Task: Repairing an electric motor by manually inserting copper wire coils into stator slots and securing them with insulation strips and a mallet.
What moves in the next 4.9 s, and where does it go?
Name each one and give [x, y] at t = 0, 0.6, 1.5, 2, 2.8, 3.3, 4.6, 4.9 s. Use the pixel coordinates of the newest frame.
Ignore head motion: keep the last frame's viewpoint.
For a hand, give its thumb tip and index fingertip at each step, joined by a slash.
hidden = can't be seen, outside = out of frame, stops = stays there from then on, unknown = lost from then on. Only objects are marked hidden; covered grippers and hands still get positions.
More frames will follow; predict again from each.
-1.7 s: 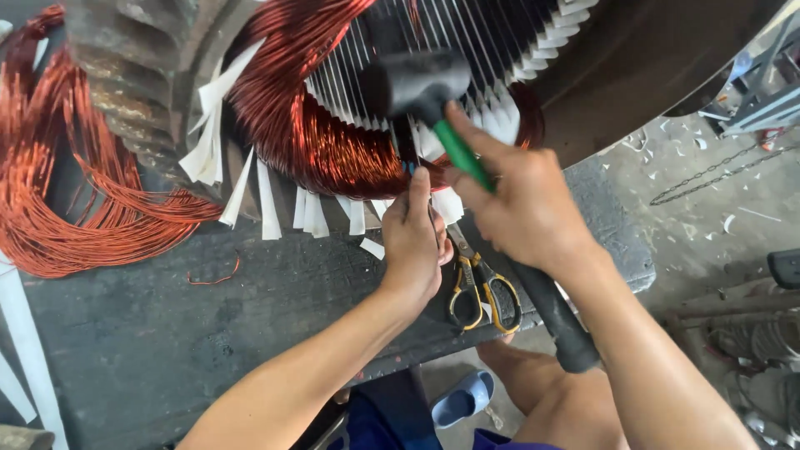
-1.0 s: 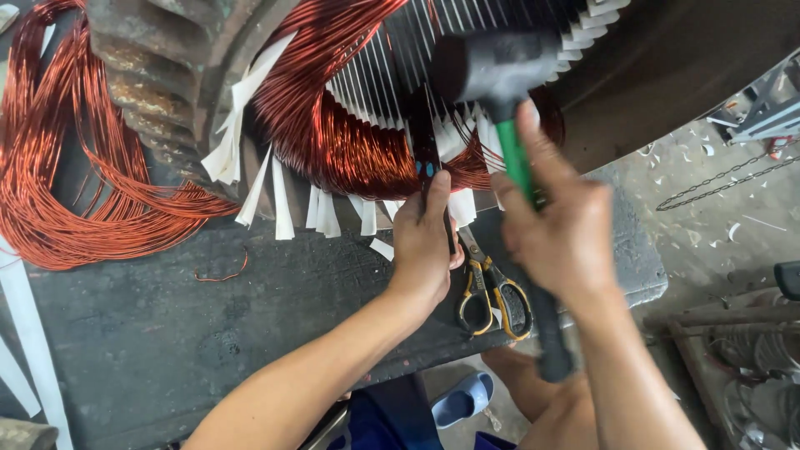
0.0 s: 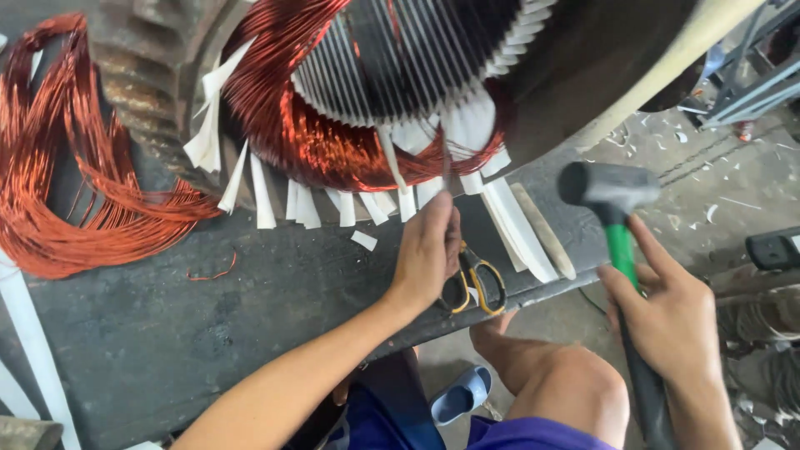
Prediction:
rubber mallet with green and black handle: [625, 269] [531, 240] stops
flat dark red tamping blade with blue spots: [446, 172] [325, 253] [305, 257] stops
folded white insulation paper strip: [391, 159] [391, 159] [399, 174] [406, 273] [369, 337] stops
left hand: [444, 195]/[451, 241] [316, 267]/[280, 247] [388, 179]/[395, 158] [396, 275]/[395, 262] [410, 194]/[404, 148] [396, 179]/[400, 150] [390, 173]/[392, 157] [387, 175]/[388, 166]
right hand: [604, 270]/[627, 213] [429, 217]/[415, 206] [416, 165]/[404, 162] [419, 166]/[401, 160] [418, 175]/[405, 162] [433, 170]/[395, 155] [404, 171]/[389, 153] [406, 175]/[390, 156]

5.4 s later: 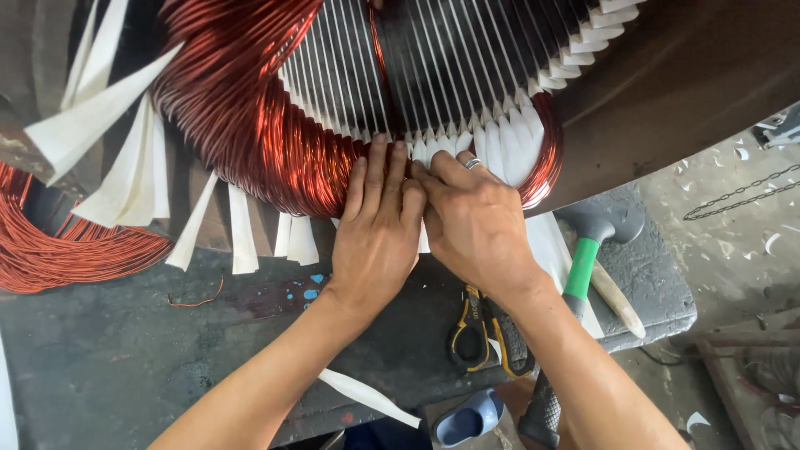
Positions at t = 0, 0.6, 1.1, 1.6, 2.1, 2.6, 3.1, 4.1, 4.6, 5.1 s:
left hand: [409, 195]/[411, 182] [407, 202]/[418, 174] [399, 207]/[419, 174] [406, 198]/[417, 180] [432, 202]/[416, 162] [428, 200]/[421, 185] [429, 189]/[423, 183] [439, 185]/[427, 183] stops
right hand: [430, 203]/[422, 189] [439, 207]/[431, 206] [436, 206]/[426, 192] [438, 207]/[434, 205] [442, 201]/[431, 205] [451, 205]/[442, 188] [448, 210]/[443, 191] [455, 212]/[449, 189] stops

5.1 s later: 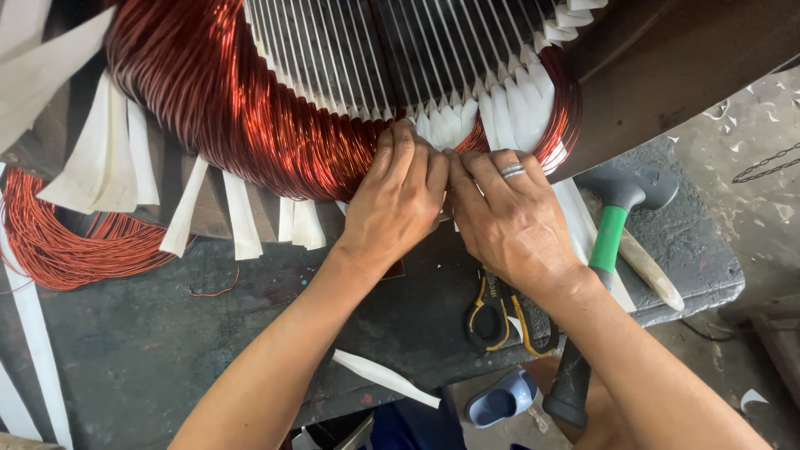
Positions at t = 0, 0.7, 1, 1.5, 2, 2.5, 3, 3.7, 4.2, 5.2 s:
right hand: [452, 181]/[449, 161] [455, 180]/[451, 164] [452, 181]/[448, 160] [452, 184]/[449, 163] [464, 172]/[449, 168] [460, 170]/[448, 168] [463, 173]/[449, 171] [469, 172]/[448, 169] [468, 171]/[447, 165] [480, 194]/[445, 162]

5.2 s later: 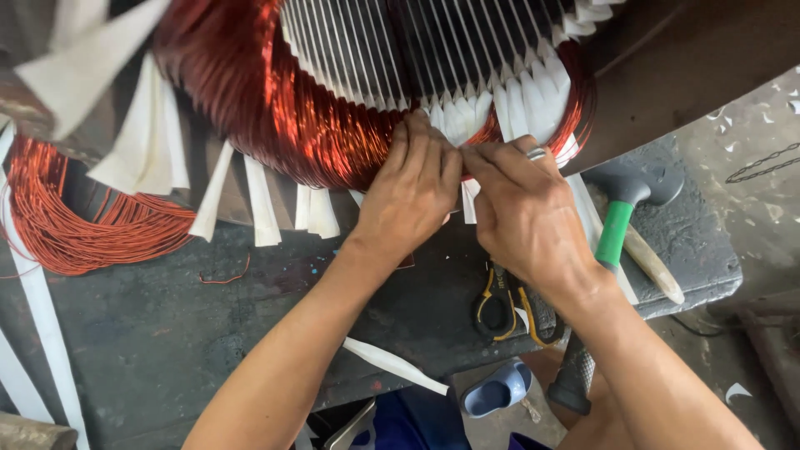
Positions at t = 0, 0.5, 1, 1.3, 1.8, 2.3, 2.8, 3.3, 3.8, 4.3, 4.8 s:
folded white insulation paper strip: [395, 365] [395, 365] [450, 298] [551, 209] [576, 159] [443, 125] [438, 123] [444, 126] [447, 119] [440, 126] [438, 120]
left hand: [445, 156]/[438, 145] [450, 159]/[440, 159] [440, 167]/[437, 166] [437, 161]/[441, 141] [448, 160]/[440, 145] [453, 162]/[440, 163] [441, 166]/[444, 160] [435, 173]/[441, 152] [439, 171]/[441, 150] [439, 168]/[435, 149] [441, 165]/[435, 146]
right hand: [495, 184]/[461, 151] [384, 346]/[393, 335] [424, 300]/[418, 285] [534, 203]/[537, 194] [533, 149]/[545, 132] [434, 113]/[449, 124] [437, 109]/[437, 126] [446, 108]/[448, 115] [453, 106]/[461, 99] [446, 125]/[452, 120] [442, 111]/[440, 109]

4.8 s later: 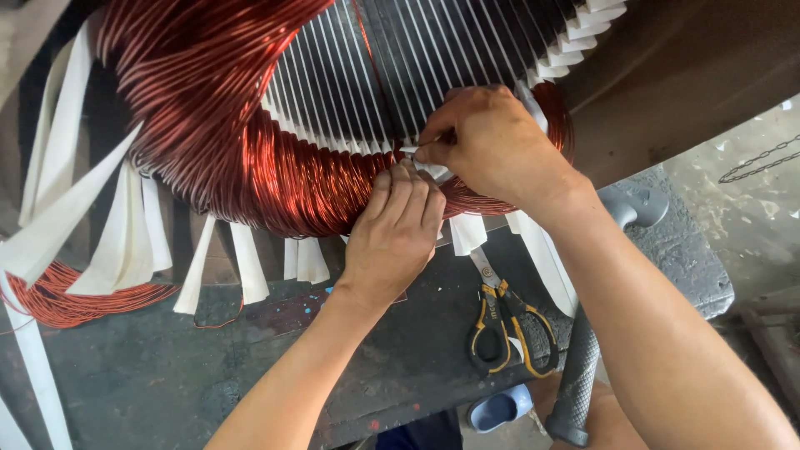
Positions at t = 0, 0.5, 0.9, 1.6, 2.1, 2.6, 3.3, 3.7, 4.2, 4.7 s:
folded white insulation paper strip: [422, 154] [419, 154] [413, 155] [406, 150] [405, 143] [421, 161] [443, 186] [443, 193] [444, 202] [435, 226]
left hand: [427, 200]/[421, 180] [428, 200]/[424, 181] [423, 202]/[424, 182] [423, 210]/[424, 194] [425, 206]/[416, 202] [427, 205]/[419, 204] [422, 203]/[418, 181] [425, 216]/[422, 203] [425, 214]/[425, 197] [401, 218]/[413, 218]
right hand: [425, 146]/[423, 143] [430, 154]/[428, 154] [425, 156]/[421, 158] [413, 154]/[411, 151] [417, 148]/[417, 145] [416, 150]/[415, 151] [406, 141]/[416, 143] [411, 142]/[416, 145] stops

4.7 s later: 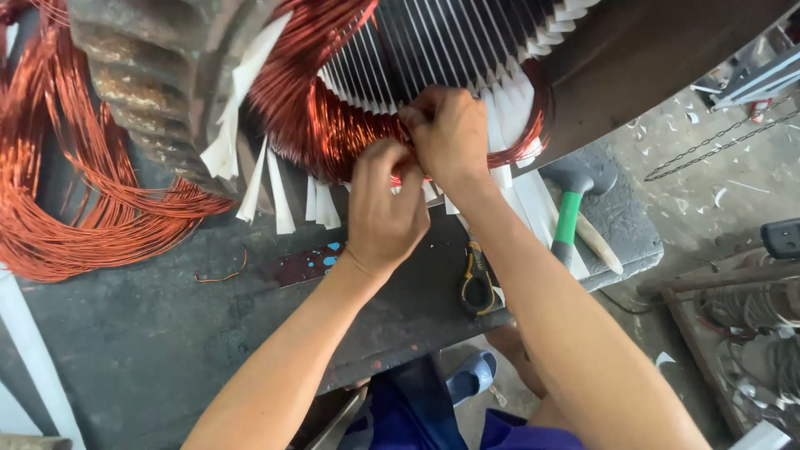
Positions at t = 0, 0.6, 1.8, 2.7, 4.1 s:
folded white insulation paper strip: [426, 188] [428, 161] [431, 174] stops
left hand: [406, 168]/[417, 169] [409, 142]/[404, 123] [409, 160]/[430, 128] [418, 150]/[427, 131] [416, 153]/[427, 127]
right hand: [406, 112]/[408, 112] [442, 152]/[443, 150] [444, 151]/[435, 137] [443, 148]/[436, 143] [440, 140]/[434, 139]

